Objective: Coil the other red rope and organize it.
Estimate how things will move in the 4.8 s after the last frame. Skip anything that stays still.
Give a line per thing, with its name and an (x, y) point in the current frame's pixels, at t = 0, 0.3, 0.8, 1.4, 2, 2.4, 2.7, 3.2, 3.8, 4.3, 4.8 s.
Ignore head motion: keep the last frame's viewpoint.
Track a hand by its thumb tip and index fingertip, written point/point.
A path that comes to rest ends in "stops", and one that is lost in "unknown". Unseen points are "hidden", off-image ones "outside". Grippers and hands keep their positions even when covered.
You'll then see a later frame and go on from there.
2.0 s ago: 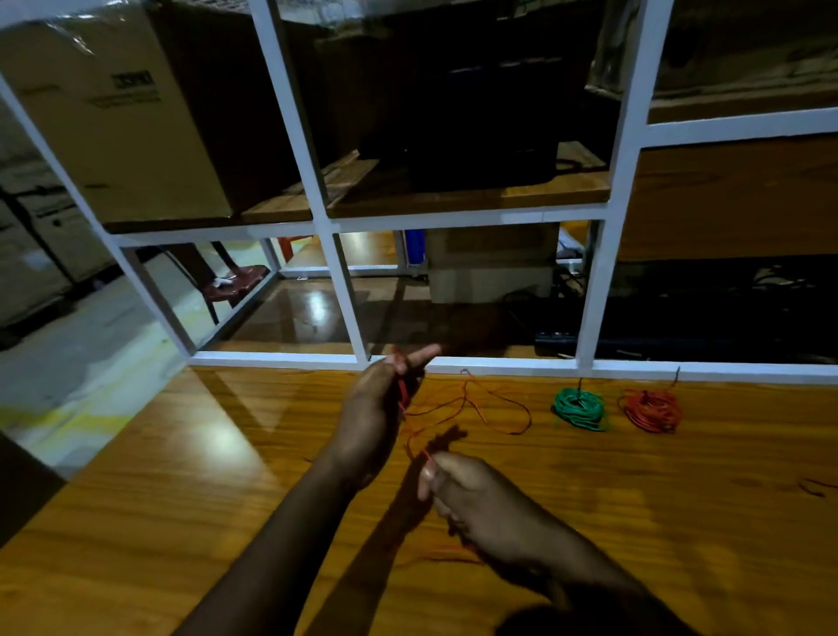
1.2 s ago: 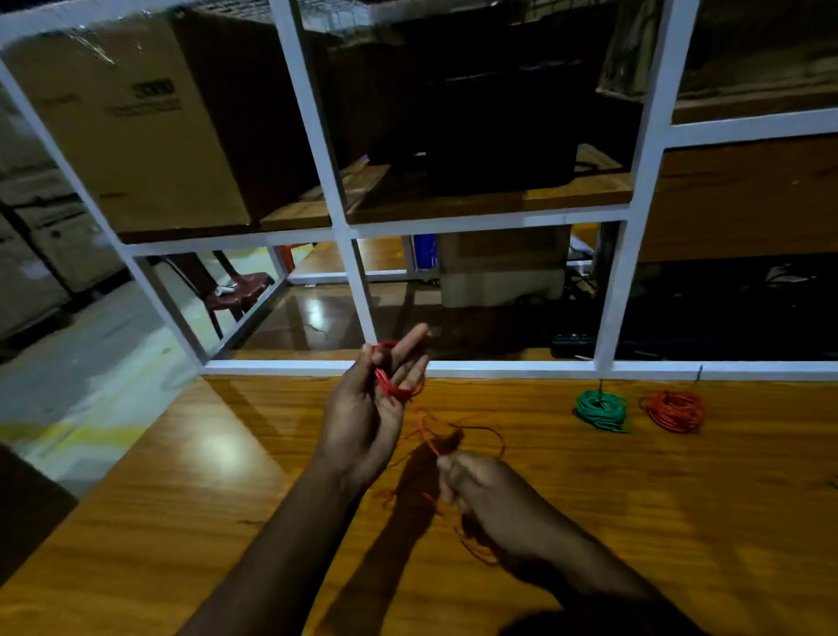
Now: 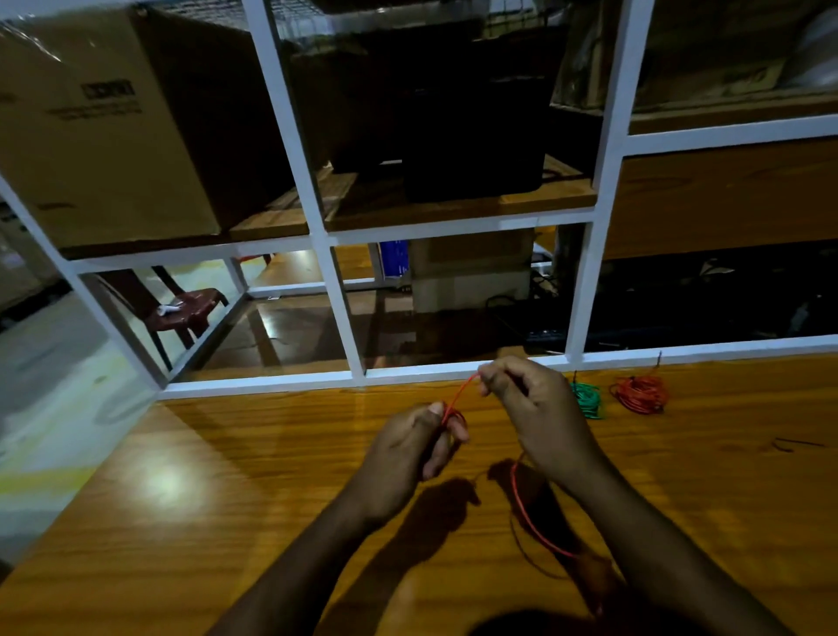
red rope: (449, 417) (416, 383) (450, 410) (400, 375) (449, 398) (460, 401) (495, 408) (434, 389) (459, 392) (454, 412) (441, 376)
left hand: (434, 402)/(461, 436) (394, 357)/(433, 351) (442, 394)/(476, 416) (402, 368)/(429, 355) (425, 372)/(459, 380) (457, 392)/(477, 412) (467, 373)/(488, 403) (419, 360)/(459, 383) (431, 367)/(455, 375) (445, 397)/(458, 429) (381, 335)/(468, 345)
right hand: (482, 365)/(478, 392) (459, 430)/(452, 460) (490, 363)/(480, 376) (441, 423)/(439, 447) (459, 423)/(447, 450) (488, 394)/(485, 423) (509, 364)/(503, 398) (461, 427)/(458, 458) (479, 408)/(464, 436) (498, 384)/(491, 409) (463, 441)/(461, 473)

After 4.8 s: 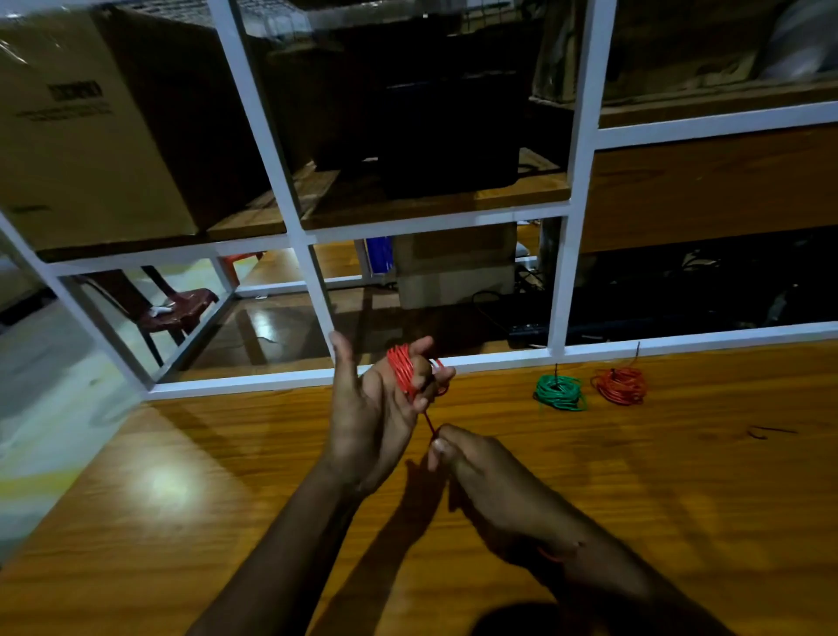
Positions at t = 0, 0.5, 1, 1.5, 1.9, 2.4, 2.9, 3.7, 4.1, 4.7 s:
red rope: (410, 371) (421, 393) (439, 391) (419, 375) (430, 398) (441, 407) (454, 418) (540, 410) (571, 417) (582, 449)
left hand: (346, 332)/(438, 340) (416, 374)/(441, 402) (403, 359)/(424, 394) (382, 354)/(407, 376) (403, 371)/(414, 408) (414, 380)/(428, 419) (426, 386)/(451, 415) (524, 377)/(543, 419) (553, 395)/(569, 417) (566, 410)/(580, 449)
right hand: (433, 435)/(431, 465) (467, 391)/(465, 408) (466, 388)/(449, 399) (439, 425)/(437, 425) (477, 372)/(479, 383) (457, 381)/(431, 356) (456, 389)/(435, 373) (560, 369)/(535, 393) (586, 390)/(555, 397) (600, 423)/(574, 435)

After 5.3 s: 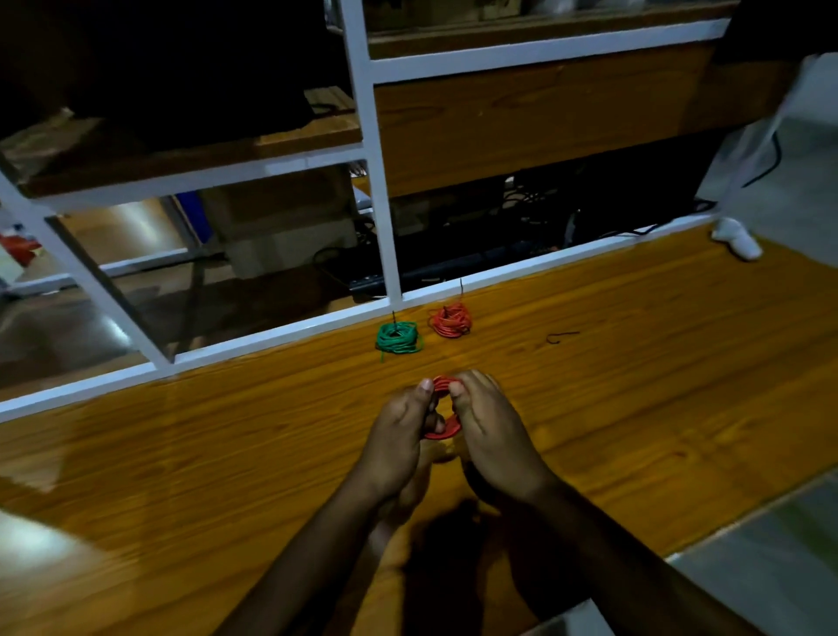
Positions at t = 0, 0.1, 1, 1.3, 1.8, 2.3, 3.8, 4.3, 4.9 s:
red rope: (443, 408) (455, 403) (494, 388) (482, 400) (455, 402) (385, 385) (393, 378) (400, 386) (403, 392)
black zip tie: (560, 334) (560, 334) (560, 334) (560, 334) (502, 352) (423, 376) (381, 365) (396, 369) (407, 372)
left hand: (429, 380)/(438, 414) (439, 377)/(449, 407) (482, 378)/(495, 386) (463, 392)/(490, 404) (437, 393)/(454, 403) (365, 378)/(384, 391) (391, 376)/(402, 383) (404, 380)/(403, 394) (414, 379)/(415, 384)
right hand: (452, 382)/(438, 393) (464, 373)/(449, 389) (512, 399)/(497, 402) (510, 413)/(505, 384) (504, 392)/(508, 394) (439, 379)/(438, 369) (406, 374)/(405, 355) (404, 376)/(401, 372) (410, 369)/(404, 365)

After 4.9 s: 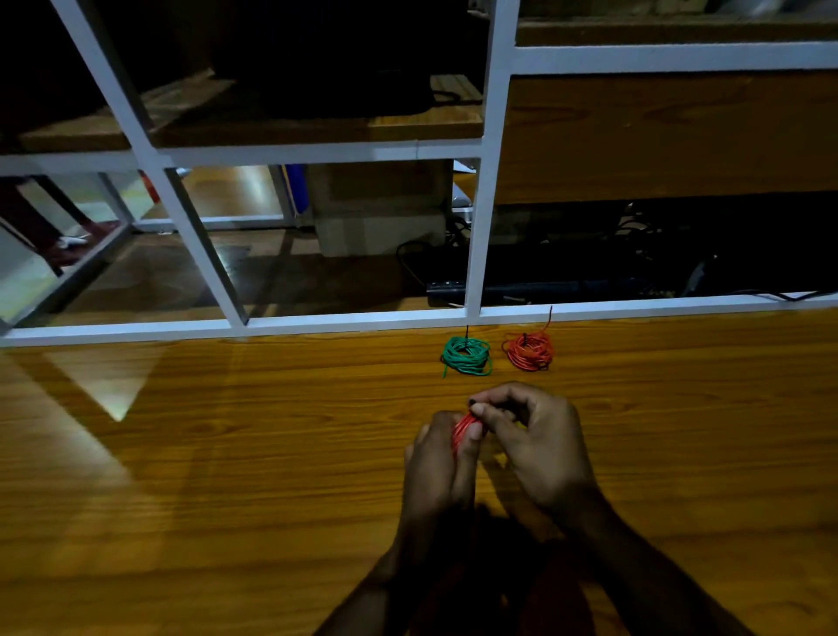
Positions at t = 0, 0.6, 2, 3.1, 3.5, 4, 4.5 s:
red rope: (463, 431) (473, 434) (482, 416) (476, 418) stops
black zip tie: (471, 405) (473, 395) (492, 379) (485, 382) stops
left hand: (480, 423)/(478, 424) (466, 400)/(472, 398) (476, 390)/(480, 382) (477, 393)/(480, 385) (473, 389)/(479, 384) (479, 394)/(483, 388) (477, 395)/(480, 390)
right hand: (478, 407)/(472, 402) (481, 400)/(477, 388) (497, 389)/(519, 356) (493, 392)/(509, 367) (502, 389)/(516, 360) (497, 394)/(515, 364) (494, 399)/(512, 370)

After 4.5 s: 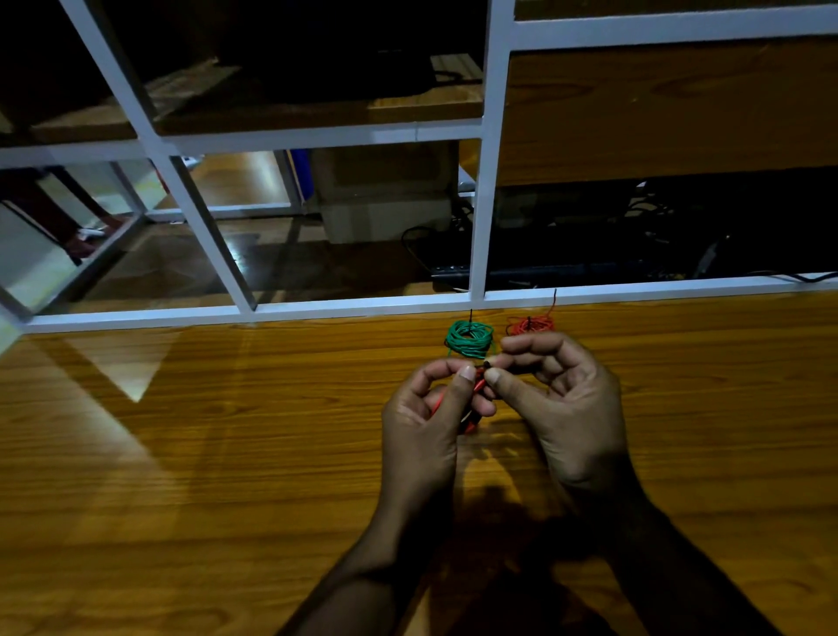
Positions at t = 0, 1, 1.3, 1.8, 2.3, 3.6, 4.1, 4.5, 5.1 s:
red rope: (471, 399) (472, 398) (472, 397) (472, 398) (473, 399) (449, 401) (455, 397) (480, 411) (449, 414)
black zip tie: (484, 365) (487, 362) (487, 361) (488, 362) (487, 365) (477, 372) (475, 370) (491, 368) (450, 364)
left hand: (471, 372)/(475, 368) (469, 371)/(475, 366) (470, 371)/(476, 366) (472, 373)/(478, 368) (473, 375)/(478, 371) (469, 376)/(479, 373) (461, 370)/(456, 352) (486, 380)/(481, 375) (447, 383)/(461, 381)
right hand: (489, 377)/(506, 348) (494, 372)/(509, 342) (491, 373)/(507, 343) (493, 373)/(509, 344) (492, 378)/(507, 348) (485, 381)/(482, 369) (487, 368)/(481, 367) (500, 343)/(492, 343) (464, 357)/(464, 346)

